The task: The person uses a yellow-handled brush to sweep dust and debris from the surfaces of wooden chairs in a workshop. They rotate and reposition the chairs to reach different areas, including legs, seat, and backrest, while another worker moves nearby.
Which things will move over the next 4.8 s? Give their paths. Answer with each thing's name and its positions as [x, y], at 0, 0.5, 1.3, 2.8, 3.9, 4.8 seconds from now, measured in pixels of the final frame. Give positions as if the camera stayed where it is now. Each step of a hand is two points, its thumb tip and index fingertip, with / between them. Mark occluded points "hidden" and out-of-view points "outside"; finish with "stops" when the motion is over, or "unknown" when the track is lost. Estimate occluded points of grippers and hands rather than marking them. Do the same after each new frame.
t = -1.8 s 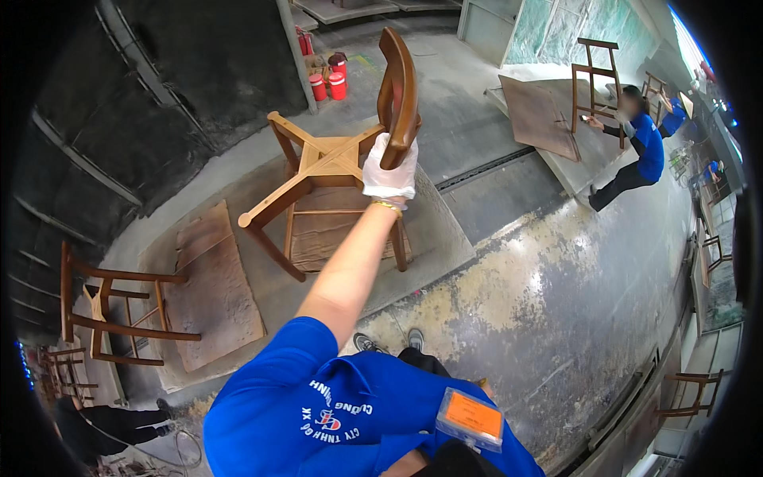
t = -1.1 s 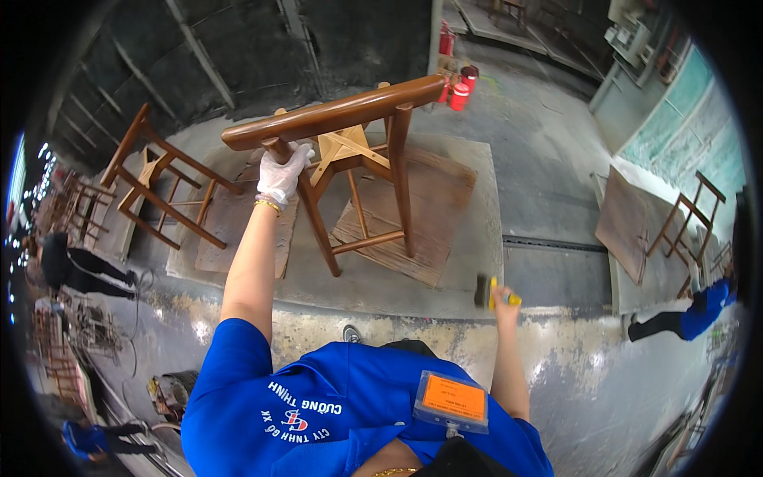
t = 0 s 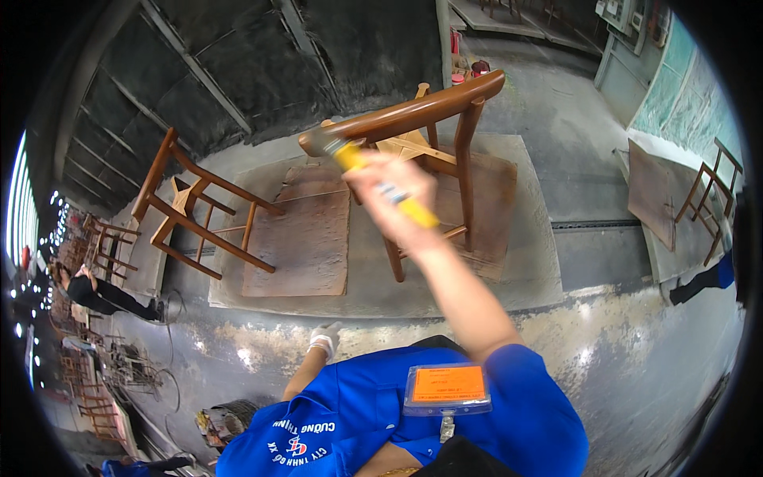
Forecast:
yellow-handled brush: [364, 171] [407, 210] [406, 195] [508, 176] [494, 175] [471, 215]
wooden chair frame: [411, 161] [411, 161] [411, 161] [411, 161] [389, 124] [396, 134]
left hand: [339, 324]/[339, 327] [314, 344]/[311, 346] [319, 338]/[314, 333] [382, 216]/[358, 199] [342, 43]/[342, 56] [335, 35]/[336, 49]
right hand: [360, 186]/[354, 177] [419, 205]/[421, 200] [417, 209]/[418, 201] [517, 187]/[515, 181] [503, 183]/[502, 181] [468, 223]/[464, 217]

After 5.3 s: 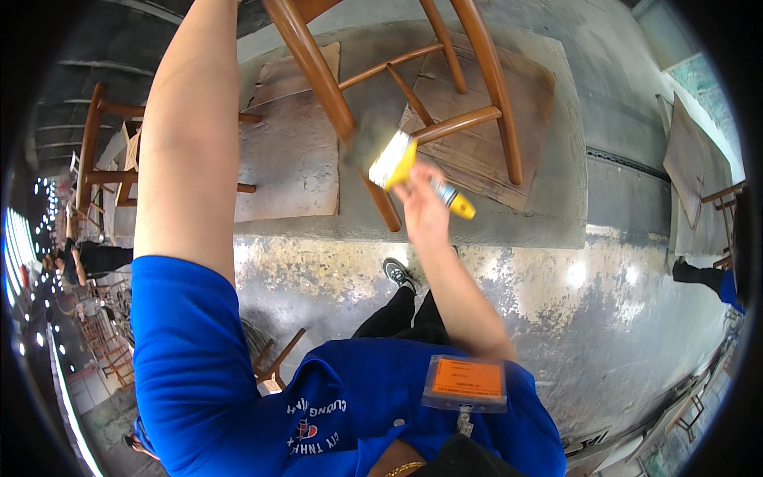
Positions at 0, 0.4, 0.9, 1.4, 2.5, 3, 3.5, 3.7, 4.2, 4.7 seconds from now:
yellow-handled brush: [403, 165] [410, 191] [496, 133] [522, 134] [529, 177] [516, 203] [501, 179] [529, 252] [550, 324] [580, 300]
wooden chair frame: [381, 48] [391, 55] [345, 36] [337, 22] [357, 17] [353, 18] [357, 6] [374, 15] [375, 26] [403, 62]
right hand: [419, 182]/[424, 177] [418, 204]/[423, 203] [498, 155]/[506, 154] [530, 144]/[533, 146] [538, 176]/[540, 173] [515, 201]/[516, 204] [500, 184]/[501, 186] [533, 245]/[533, 248] [561, 318]/[563, 319] [585, 297]/[589, 296]

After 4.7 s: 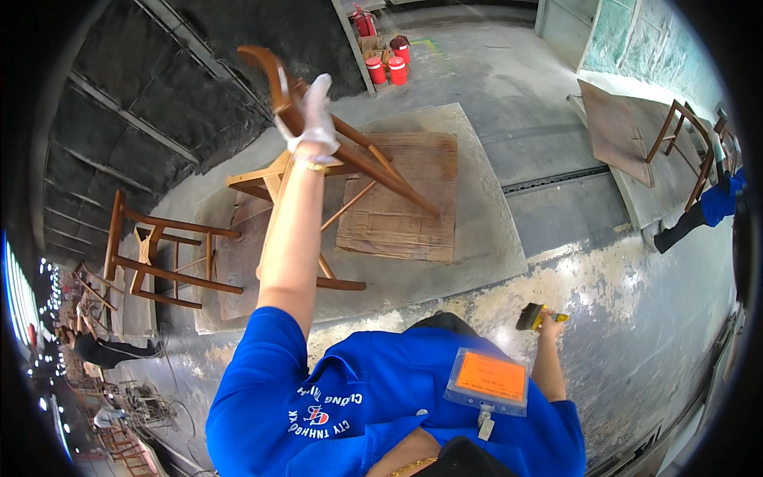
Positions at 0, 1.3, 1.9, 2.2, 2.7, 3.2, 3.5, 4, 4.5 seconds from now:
yellow-handled brush: [540, 317] [395, 141] [377, 123] [437, 197] [425, 190] [432, 193] [378, 124] [364, 109] [316, 138]
wooden chair frame: [298, 179] [328, 158] [304, 142] [299, 138] [304, 145] [306, 159] [299, 151] [288, 138] [288, 145]
left hand: [325, 80]/[317, 89] [322, 239]/[313, 235] [288, 199]/[281, 190] [265, 166]/[255, 161] [249, 141]/[246, 141] [244, 134]/[243, 135] [249, 141]/[246, 139] [258, 155]/[247, 147] [267, 175]/[251, 166]
right hand: [544, 313]/[547, 310] [395, 157]/[395, 155] [386, 129]/[382, 130] [442, 203]/[440, 205] [428, 200]/[427, 199] [437, 202]/[435, 200] [391, 125]/[383, 125] [371, 127]/[365, 126] [317, 144]/[317, 148]

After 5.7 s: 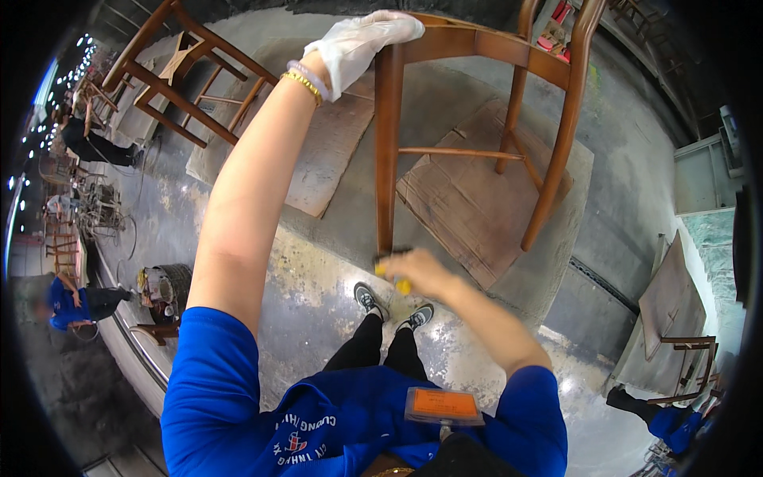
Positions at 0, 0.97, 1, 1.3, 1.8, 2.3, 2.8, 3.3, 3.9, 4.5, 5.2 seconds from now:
yellow-handled brush: [393, 272] [473, 174] [455, 177] [517, 172] [501, 169] [453, 235] [495, 357] [495, 366] [526, 328] [534, 305] [557, 307]
wooden chair frame: [471, 72] [480, 94] [479, 94] [479, 87] [489, 91] [504, 89] [507, 144] [534, 133] [537, 133] [538, 130] [538, 109]
left hand: [422, 27]/[416, 28] [417, 69]/[404, 59] [417, 70]/[404, 59] [419, 69]/[407, 57] [417, 69]/[406, 59] [420, 132]/[426, 103] [457, 203]/[451, 205] [568, 175]/[556, 176] [442, 167]/[429, 149] [456, 114]/[449, 80] [483, 32]/[473, 18]
right hand: [394, 276]/[385, 277] [471, 185]/[469, 183] [451, 185]/[449, 185] [506, 175]/[505, 172] [499, 176]/[497, 174] [448, 236]/[451, 232] [495, 356]/[499, 358] [495, 365]/[498, 367] [529, 323]/[532, 325] [535, 307]/[539, 310] [554, 306]/[557, 309]

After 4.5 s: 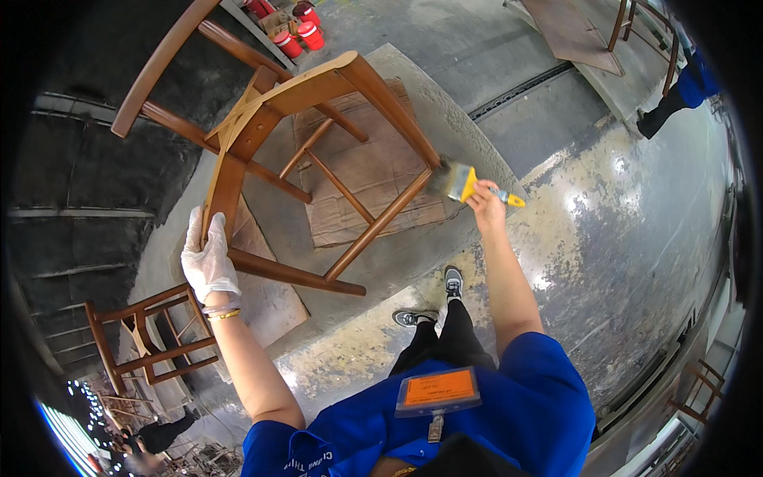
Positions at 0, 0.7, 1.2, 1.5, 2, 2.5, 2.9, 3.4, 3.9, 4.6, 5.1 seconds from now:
yellow-handled brush: [471, 186] [475, 167] [326, 252] [352, 208] [204, 197] [384, 297] [354, 283] [367, 147] [364, 148] [380, 118] [432, 125]
wooden chair frame: [265, 141] [262, 123] [268, 137] [274, 136] [245, 134] [246, 139] [257, 130] [252, 127] [236, 119] [251, 106] [281, 101]
left hand: [218, 218]/[201, 207] [178, 164]/[173, 159] [179, 151]/[176, 149] [183, 146]/[179, 145] [126, 153]/[186, 133] [177, 121]/[193, 128] [185, 106]/[197, 112] [222, 139]/[226, 131] [218, 134]/[223, 126] [220, 117]/[226, 108] [259, 129]/[257, 118]
right hand: [474, 185]/[480, 183] [473, 169]/[476, 168] [331, 261]/[331, 263] [352, 211]/[346, 215] [219, 203]/[216, 203] [394, 307]/[387, 306] [360, 296]/[359, 296] [372, 147]/[368, 150] [376, 148]/[369, 149] [385, 125]/[379, 125] [428, 134]/[426, 132]

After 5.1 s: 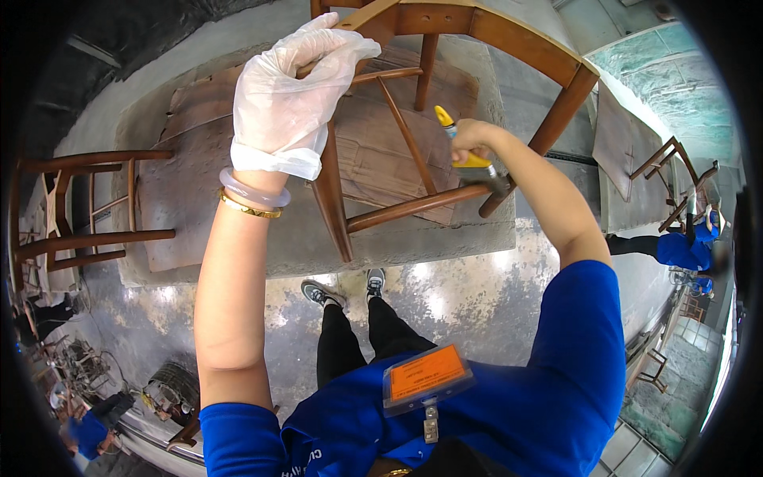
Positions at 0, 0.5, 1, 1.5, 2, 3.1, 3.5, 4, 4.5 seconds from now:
yellow-handled brush: [470, 155] [411, 163] [384, 198] [471, 275] [486, 314] [518, 262] [579, 179] [528, 171] [520, 166]
wooden chair frame: [417, 54] [440, 75] [458, 57] [492, 112] [460, 106] [448, 145] [498, 127] [426, 57] [418, 45]
left hand: [360, 59]/[367, 43] [378, 60]/[386, 45] [399, 88]/[413, 75] [429, 228]/[421, 231] [441, 182]/[439, 187] [326, 156]/[329, 206] [405, 53]/[397, 133] outside outside
right hand: [461, 161]/[459, 157] [403, 155]/[400, 156] [378, 198]/[371, 187] [469, 273]/[479, 269] [488, 313]/[494, 311] [522, 258]/[529, 257] [575, 193]/[582, 199] [518, 175]/[518, 178] [506, 170]/[508, 174]

